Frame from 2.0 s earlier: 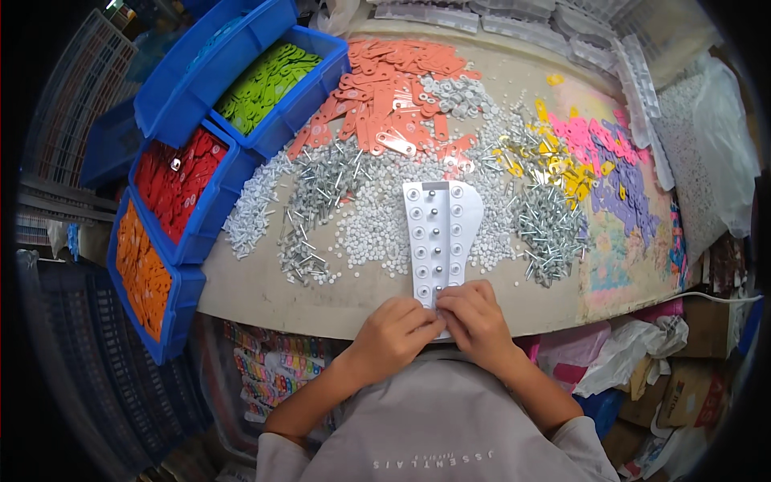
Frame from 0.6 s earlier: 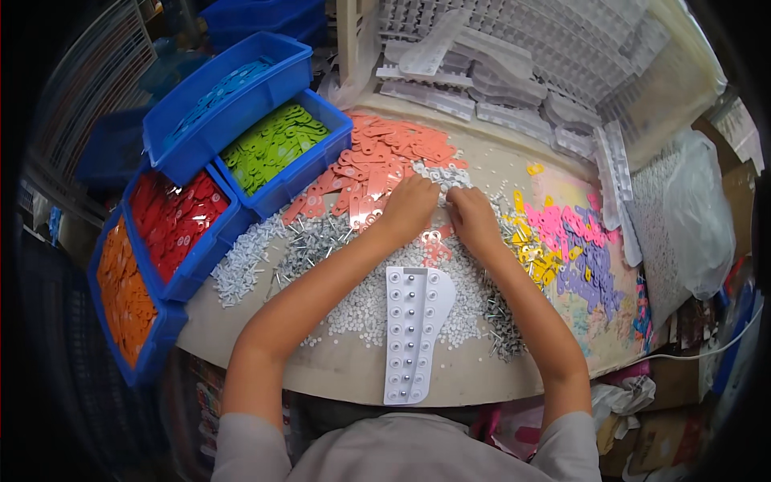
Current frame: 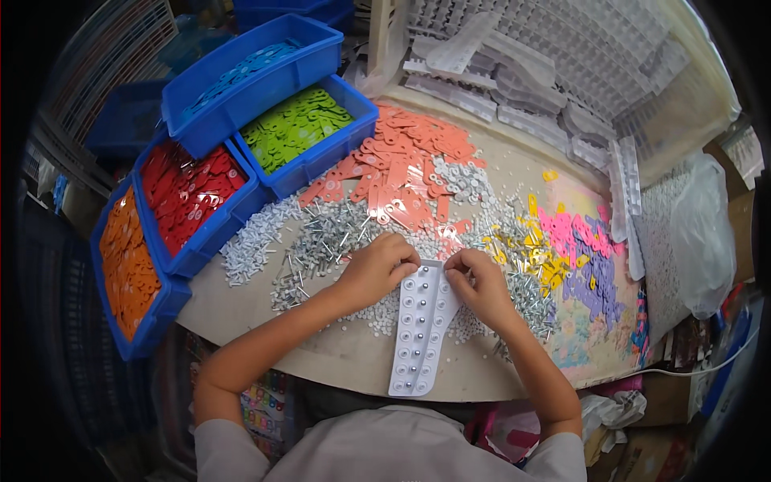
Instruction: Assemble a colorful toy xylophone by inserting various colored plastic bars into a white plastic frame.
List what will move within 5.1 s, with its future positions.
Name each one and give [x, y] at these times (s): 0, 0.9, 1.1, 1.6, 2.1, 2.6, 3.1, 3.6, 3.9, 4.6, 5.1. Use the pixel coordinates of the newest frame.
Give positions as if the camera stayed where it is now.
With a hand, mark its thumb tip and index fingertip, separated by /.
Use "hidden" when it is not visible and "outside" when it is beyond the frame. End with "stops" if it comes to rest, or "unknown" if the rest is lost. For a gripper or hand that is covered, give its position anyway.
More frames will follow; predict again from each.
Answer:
white plastic washer: hidden hidden hidden hidden hidden [408, 203] [415, 275] [415, 281] [411, 284] stops
white plastic washer: hidden hidden hidden hidden hidden [462, 205] [459, 246] [447, 282] stops
left hand: [411, 269]/[410, 264] [421, 200]/[419, 190] [432, 173]/[437, 162] [450, 185]/[453, 178] [429, 198]/[429, 192] [406, 214]/[405, 209] [407, 281]/[407, 275] [412, 284]/[408, 278] [408, 289]/[405, 284] [424, 234]/[421, 231] [438, 211]/[437, 207]
right hand: [450, 275]/[451, 269] [452, 273]/[456, 271] [475, 224]/[478, 217] [465, 192]/[463, 179] [466, 204]/[469, 201] [463, 210]/[465, 206] [464, 251]/[465, 245] [449, 287]/[452, 283] [448, 291]/[451, 286] [476, 261]/[479, 254] [461, 235]/[465, 230]

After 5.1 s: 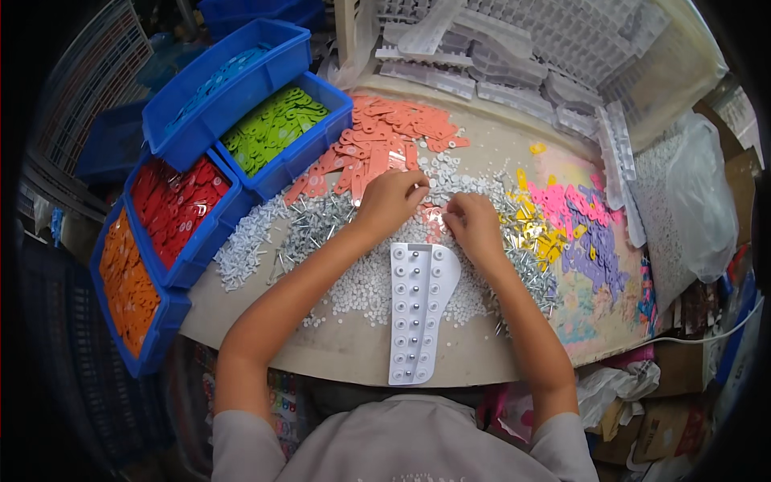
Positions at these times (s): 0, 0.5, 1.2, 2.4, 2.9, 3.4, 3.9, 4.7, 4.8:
white plastic washer: [425, 186] [406, 286] [403, 289] stops
white plastic washer: [446, 210] [435, 286] stops
white plastic washer: hidden hidden hidden [416, 221] [407, 304] [401, 304] stops
white plastic washer: hidden hidden hidden [460, 203] [432, 304] stops
white plastic washer: hidden hidden hidden hidden hidden hidden hidden [444, 205] [424, 262]
white plastic washer: hidden hidden hidden hidden hidden hidden hidden [466, 217] [448, 280]
left hand: [424, 195]/[423, 191] [401, 290]/[401, 283] [400, 292]/[398, 286] [410, 231]/[409, 223] [403, 311]/[404, 303] [398, 309]/[397, 303] [409, 217]/[410, 210] [442, 208]/[440, 206] [417, 271]/[419, 262]
right hand: [450, 217]/[454, 211] [441, 291]/[442, 285] [436, 295]/[439, 289] [459, 209]/[466, 205] [437, 310]/[438, 302] [435, 309]/[439, 305] [482, 260]/[484, 255] [468, 225]/[473, 221] [453, 287]/[454, 278]

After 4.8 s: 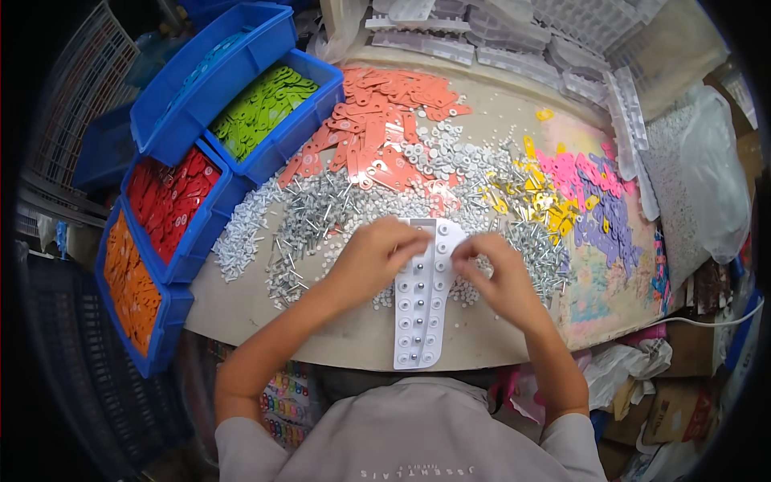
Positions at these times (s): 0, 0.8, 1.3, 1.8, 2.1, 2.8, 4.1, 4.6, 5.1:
white plastic washer: [428, 240] [407, 301] stops
white plastic washer: [454, 258] [434, 301] stops
white plastic washer: hidden hidden hidden hidden hidden [403, 247] [405, 323] stops
white plastic washer: hidden hidden hidden hidden hidden [461, 156] [431, 320] stops
left hand: [420, 249]/[423, 240] [404, 307]/[403, 302] [401, 279]/[399, 273] [435, 167]/[429, 161] [437, 164]/[432, 159] [397, 254]/[397, 244] [402, 324]/[401, 317] [407, 162]/[410, 153] [412, 200]/[411, 189]
right hand: [460, 265]/[461, 255] [436, 310]/[440, 303] [446, 305]/[450, 300] [470, 208]/[474, 204] [463, 162]/[463, 154] [458, 165]/[461, 162] [444, 333]/[434, 319] [469, 231]/[469, 221] [454, 179]/[458, 174]

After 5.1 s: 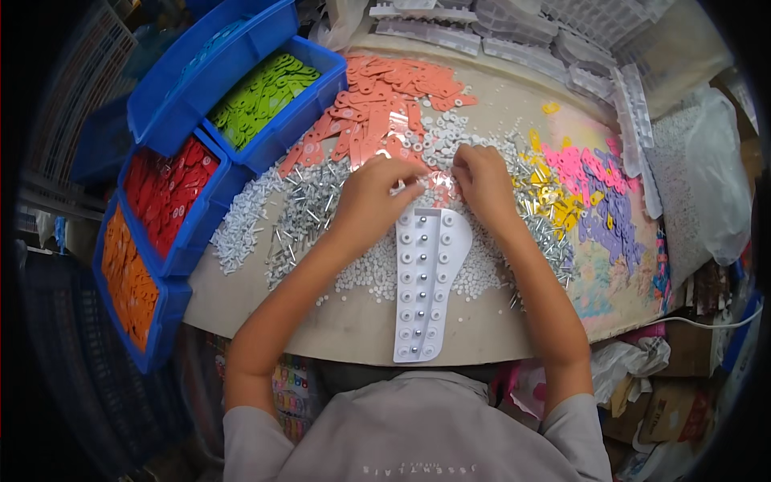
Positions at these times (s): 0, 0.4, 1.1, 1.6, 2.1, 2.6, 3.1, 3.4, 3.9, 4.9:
white plastic washer: [425, 180] [408, 334] stops
white plastic washer: [455, 166] [439, 317] [430, 329] stops
white plastic washer: hidden hidden hidden hidden hidden [414, 253] [410, 343] [411, 342] [418, 339] hidden
white plastic washer: hidden hidden hidden hidden hidden [466, 250] [427, 344] [426, 345] [435, 340] hidden
left hand: [413, 191]/[412, 180] [402, 342]/[404, 334] [406, 339]/[400, 332] [410, 179]/[410, 173] [432, 166]/[424, 158] [405, 264]/[408, 250] [405, 345]/[404, 341] [408, 346]/[406, 339] [411, 349]/[412, 339] [155, 294]/[151, 299]
right hand: [456, 170]/[460, 165] [451, 318]/[451, 310] [435, 335]/[435, 328] [489, 245]/[491, 239] [450, 169]/[454, 165] [469, 256]/[472, 248] [435, 347]/[435, 342] [437, 345]/[436, 341] [447, 338]/[448, 338] [209, 203]/[199, 197]

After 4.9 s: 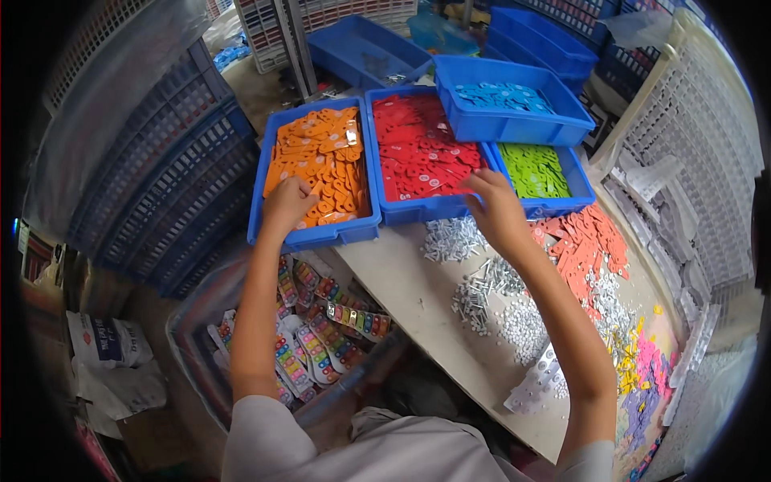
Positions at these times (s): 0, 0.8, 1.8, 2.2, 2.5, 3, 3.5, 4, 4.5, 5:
red xylophone bar: hidden [531, 259] [561, 332] [558, 334] [561, 334] [572, 337] stops
orange xylophone bar: hidden [291, 183] [546, 317] [570, 325] stops
blue xylophone bar: hidden hidden hidden hidden hidden hidden hidden [497, 96] [532, 100] [577, 335]
green xylophone bar: hidden hidden hidden hidden hidden hidden hidden [543, 177] [614, 306] [587, 367]
left hand: [314, 197]/[304, 196] [303, 182]/[292, 186] [534, 310]/[530, 309] [561, 318]/[558, 313] [561, 323]/[565, 306] [502, 93]/[501, 75] [468, 115]/[465, 114] [497, 82]/[492, 86] [518, 83]/[517, 81] [538, 344]/[538, 331]
right hand: [468, 202]/[465, 190] [540, 252]/[547, 250] [565, 337]/[569, 337] [556, 336]/[586, 319] [555, 335]/[591, 317] [568, 323]/[586, 307] [552, 185]/[561, 185] [530, 181]/[538, 175] [599, 316]/[600, 314] [574, 377]/[575, 375]

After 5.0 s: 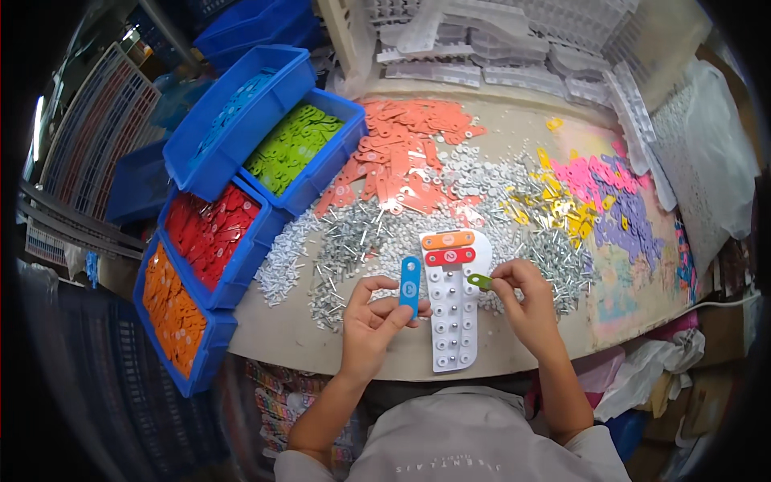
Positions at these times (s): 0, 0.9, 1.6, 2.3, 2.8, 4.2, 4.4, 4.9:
blue xylophone bar: [410, 287] [438, 272] [454, 273] stops
green xylophone bar: [483, 282] [451, 292] stops
salmon pink xylophone bar: hidden hidden hidden [414, 191] [445, 286] [457, 305] stops
yellow xylophone bar: hidden hidden hidden hidden [538, 151] [526, 313] [518, 321] [487, 325]
left hand: [404, 306]/[398, 290] [425, 278]/[425, 268] [441, 263]/[433, 248] [409, 203]/[413, 202] [433, 282]/[441, 280] [458, 305]/[454, 296] [459, 306]/[456, 301] [449, 304]/[442, 292]
right hand: [498, 283]/[498, 281] [453, 293]/[462, 266] [453, 291]/[475, 243] [560, 200]/[561, 194] [540, 156]/[549, 151] [536, 307]/[530, 317] [527, 318]/[526, 319] [499, 335]/[502, 327]

